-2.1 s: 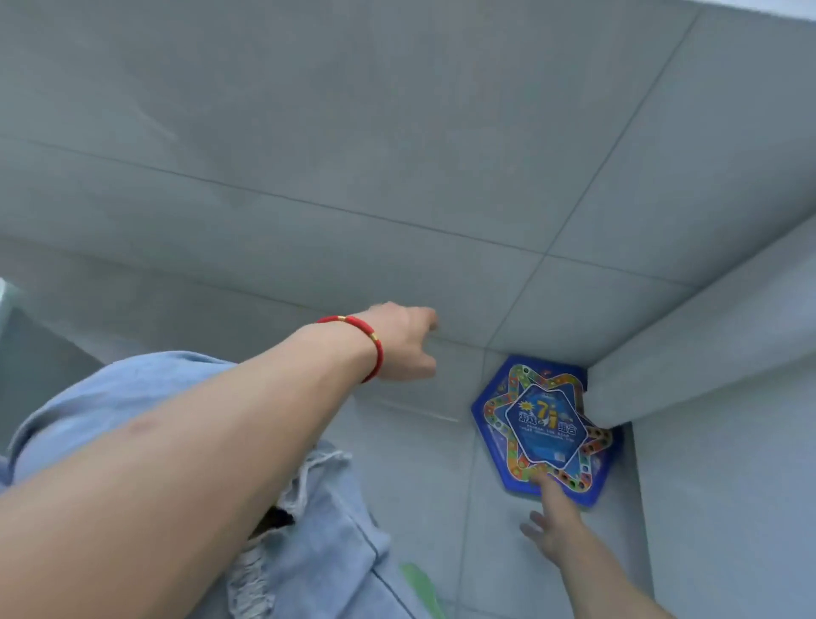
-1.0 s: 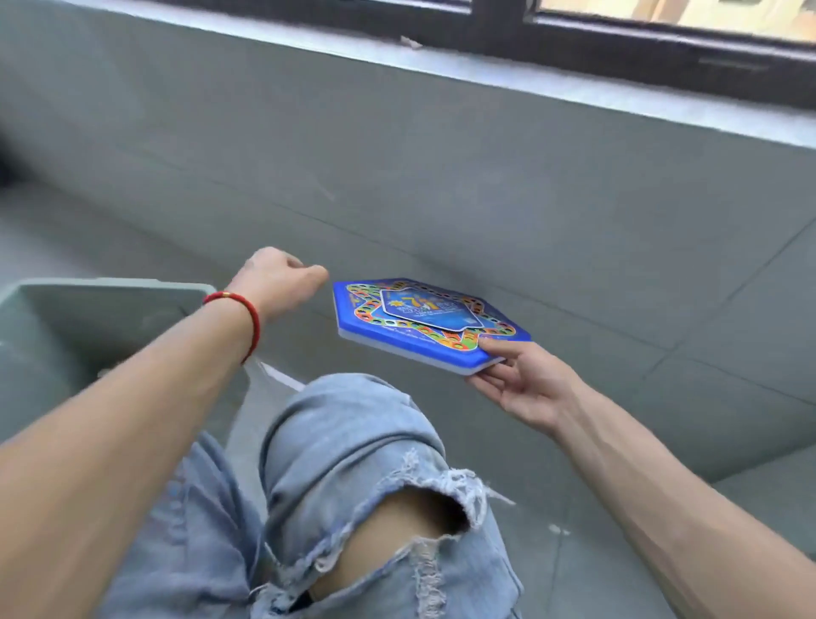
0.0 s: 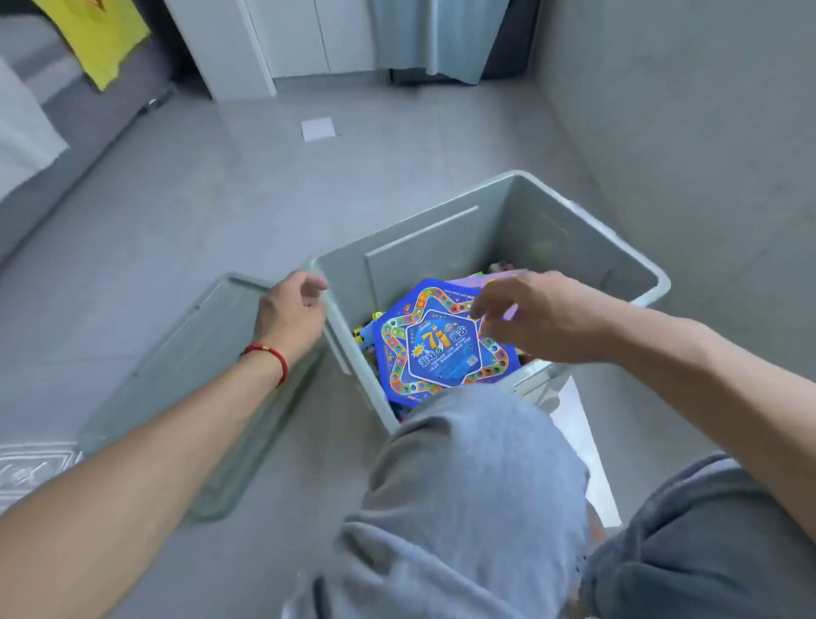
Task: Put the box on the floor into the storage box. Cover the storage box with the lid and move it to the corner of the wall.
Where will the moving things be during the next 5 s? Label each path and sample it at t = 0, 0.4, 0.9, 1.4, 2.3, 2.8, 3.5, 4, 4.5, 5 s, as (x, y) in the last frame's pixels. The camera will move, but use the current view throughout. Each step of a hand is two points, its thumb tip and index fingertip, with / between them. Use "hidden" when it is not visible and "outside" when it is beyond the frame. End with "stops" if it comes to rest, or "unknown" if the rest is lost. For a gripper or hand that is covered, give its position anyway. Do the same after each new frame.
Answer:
gray-green ribbed plastic lid: (204, 376) (204, 376) (70, 398) outside (37, 416) outside (212, 188) (500, 272) (490, 279) (470, 282)
left hand: (315, 308)/(328, 291) (254, 463)/(253, 441) (249, 478)/(261, 465) (184, 486)/(212, 441) (230, 511)/(251, 489) (174, 483)/(200, 463) (167, 339)/(203, 263) (423, 371)/(457, 338) (488, 409)/(496, 327) (403, 396)/(419, 334)
right hand: (483, 325)/(472, 319) (341, 386)/(348, 357) (369, 427)/(334, 337) (363, 422)/(334, 336) (355, 442)/(328, 358) (351, 440)/(329, 359) (363, 296)/(394, 230) (630, 325)/(628, 300) (605, 296)/(593, 280) (615, 356)/(586, 356)

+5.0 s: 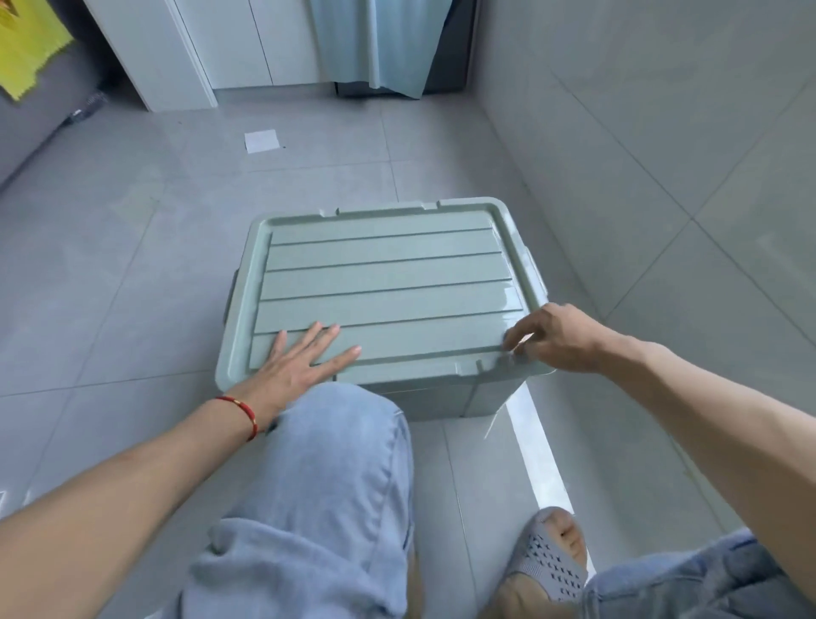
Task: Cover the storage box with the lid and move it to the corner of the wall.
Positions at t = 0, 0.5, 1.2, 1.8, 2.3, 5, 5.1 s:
gray-green ribbed plastic lid: (383, 291) (384, 296) (382, 296) (393, 296) (398, 299) outside outside
gray-green plastic storage box: (440, 398) (440, 398) (440, 398) (440, 398) (440, 398) outside outside
left hand: (342, 404)/(356, 343) (377, 330)/(384, 295) (378, 327)/(384, 291) (275, 283)/(249, 271) (256, 279)/(231, 308) unknown
right hand: (533, 351)/(509, 354) (516, 263)/(522, 300) (508, 277)/(522, 277) (523, 271)/(531, 275) (522, 270)/(531, 277) unknown

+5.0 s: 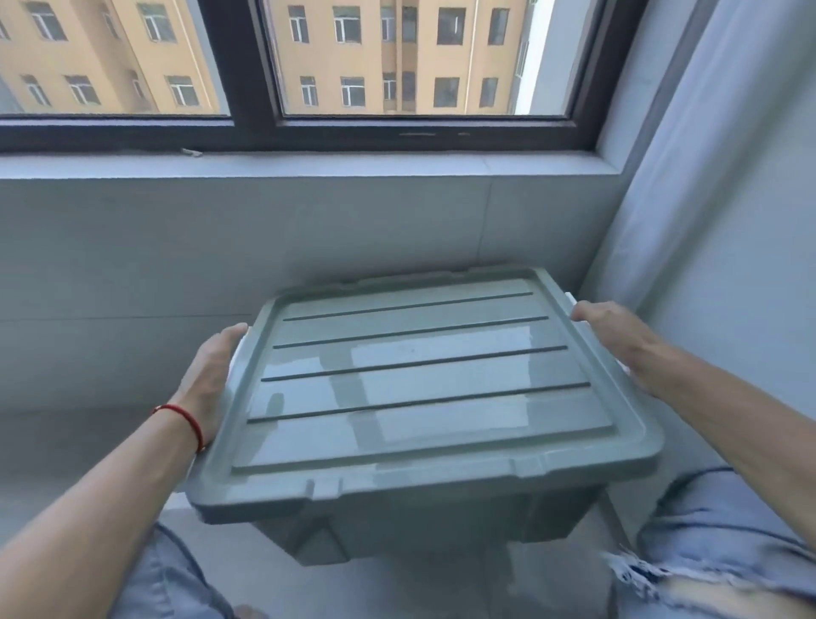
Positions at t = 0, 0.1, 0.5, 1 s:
gray-green ribbed plastic lid: (418, 376) (441, 386) (469, 420) (475, 419)
gray-green plastic storage box: (427, 521) (444, 528) (469, 548) (477, 541)
right hand: (570, 309)/(579, 336) (583, 325)/(587, 346) (584, 381)/(604, 390) (579, 401)/(590, 401)

